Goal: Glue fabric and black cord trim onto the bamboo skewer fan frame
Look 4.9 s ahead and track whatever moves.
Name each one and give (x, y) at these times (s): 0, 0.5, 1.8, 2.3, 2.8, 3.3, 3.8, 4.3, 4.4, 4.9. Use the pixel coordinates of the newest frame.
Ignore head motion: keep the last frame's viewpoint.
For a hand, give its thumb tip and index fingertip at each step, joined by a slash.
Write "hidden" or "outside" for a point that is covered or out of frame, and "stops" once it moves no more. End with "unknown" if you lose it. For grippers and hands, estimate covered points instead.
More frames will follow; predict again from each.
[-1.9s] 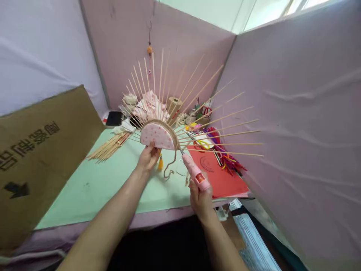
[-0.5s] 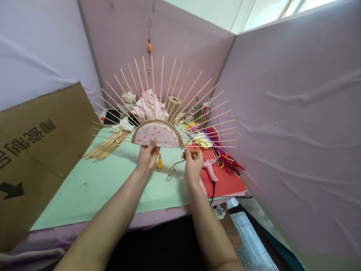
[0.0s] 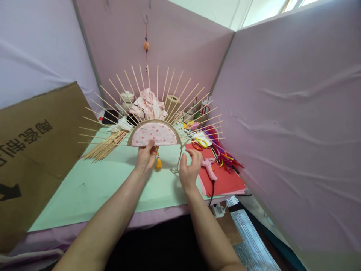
bamboo skewer fan with pink fabric and twine trim: (154, 133) (155, 135) (158, 134) (158, 135) stops
left hand: (154, 139)/(147, 133) (157, 141)/(152, 135) (159, 141)/(154, 134) (159, 141)/(154, 135) (161, 142)/(156, 135) (163, 143)/(158, 140) (165, 144)/(161, 140) (163, 143)/(158, 140) (163, 143)/(158, 138) (160, 141)/(154, 135)
right hand: (185, 153)/(186, 150) (179, 148)/(181, 137) (188, 148)/(185, 143) (188, 149)/(186, 143) (187, 148)/(185, 141) (189, 149)/(187, 142) (189, 149)/(187, 142) (190, 154)/(195, 145) (190, 154)/(194, 145) (196, 159)/(196, 158)

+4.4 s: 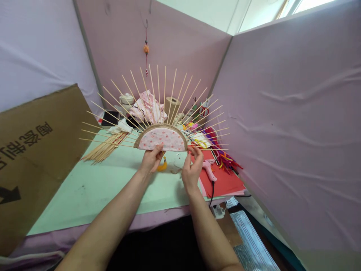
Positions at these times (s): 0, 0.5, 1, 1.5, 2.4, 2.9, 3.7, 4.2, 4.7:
bamboo skewer fan with pink fabric and twine trim: (161, 138) (161, 137) (166, 140) (185, 131) (171, 83) (162, 102) (149, 134) (146, 133) (145, 132)
pink hot glue gun: (208, 168) (208, 168) (208, 168) (208, 168) (208, 168) (208, 168) (208, 168) (207, 165) (216, 153)
left hand: (163, 144)/(158, 140) (160, 143)/(154, 136) (164, 145)/(161, 138) (169, 147)/(160, 137) (181, 93)/(169, 68) (172, 116)/(166, 112) (147, 133)/(142, 128) (148, 133)/(140, 128) (147, 134)/(139, 129)
right hand: (190, 155)/(194, 147) (196, 160)/(196, 159) (181, 152)/(182, 147) (196, 143)/(195, 142) (166, 109)/(185, 82) (162, 124)/(163, 126) (181, 161)/(181, 157) (204, 169)/(210, 166) (214, 159)/(211, 157)

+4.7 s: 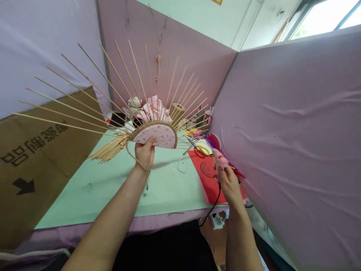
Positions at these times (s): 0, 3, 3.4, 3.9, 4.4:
pink hot glue gun: (221, 160) (160, 152) (163, 151) (161, 153) (187, 154)
left hand: (156, 137)/(148, 132) (160, 140)/(159, 136) (160, 141)/(158, 137) unknown
right hand: (219, 166)/(214, 164) (160, 161)/(158, 163) (162, 160)/(160, 163) (160, 161)/(161, 163) (185, 162)/(187, 157)

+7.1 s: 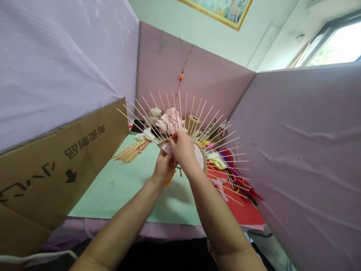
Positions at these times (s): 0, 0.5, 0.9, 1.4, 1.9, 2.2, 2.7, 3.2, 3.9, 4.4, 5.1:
bamboo skewer fan with pink fabric and twine trim: (183, 154) (176, 174) (164, 179) (163, 180) (164, 180) (163, 180) (164, 182) (164, 180) (173, 140) (171, 136) (182, 140)
left hand: (177, 150)/(173, 143) (167, 163)/(168, 159) (152, 168)/(154, 163) (147, 157)/(151, 160) (150, 157)/(149, 160) (147, 155)/(148, 160) (149, 155)/(146, 160) (150, 154)/(147, 157) (161, 115)/(156, 120) (160, 114)/(153, 119) (170, 120)/(162, 125)
right hand: (170, 138)/(170, 140) (167, 155)/(168, 157) (156, 158)/(156, 160) (157, 158)/(157, 159) (158, 154)/(158, 156) (158, 155)/(158, 156) (158, 154)/(158, 157) (159, 153)/(159, 156) (177, 118)/(173, 122) (177, 118)/(176, 120) (187, 149)/(181, 146)

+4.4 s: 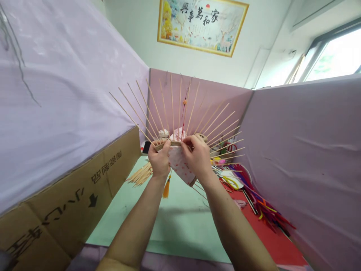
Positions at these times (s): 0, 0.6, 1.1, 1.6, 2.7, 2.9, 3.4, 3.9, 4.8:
bamboo skewer fan with pink fabric and twine trim: (180, 159) (191, 161) (195, 166) (195, 167) (195, 168) (194, 168) (194, 169) (192, 170) (191, 170)
left hand: (169, 140)/(163, 144) (178, 145)/(171, 149) (172, 162)/(171, 163) (172, 166)/(172, 166) (174, 167)/(163, 158) (173, 166)/(163, 159) (170, 166)/(164, 159) (172, 166)/(163, 162) (173, 166)/(170, 166)
right hand: (184, 142)/(183, 144) (197, 170)/(190, 167) (201, 172)/(199, 173) unknown

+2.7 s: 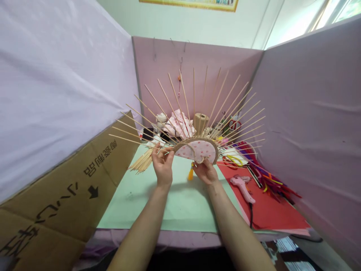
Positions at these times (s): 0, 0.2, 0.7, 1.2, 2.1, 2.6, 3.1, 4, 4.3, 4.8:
left hand: (172, 151)/(159, 143) (171, 151)/(159, 144) (167, 151)/(160, 145) (170, 151)/(160, 147) (171, 151)/(168, 150) (171, 150)/(172, 145) (168, 150)/(172, 142) (169, 149)/(170, 147) (171, 149)/(170, 148) (169, 148)/(167, 147)

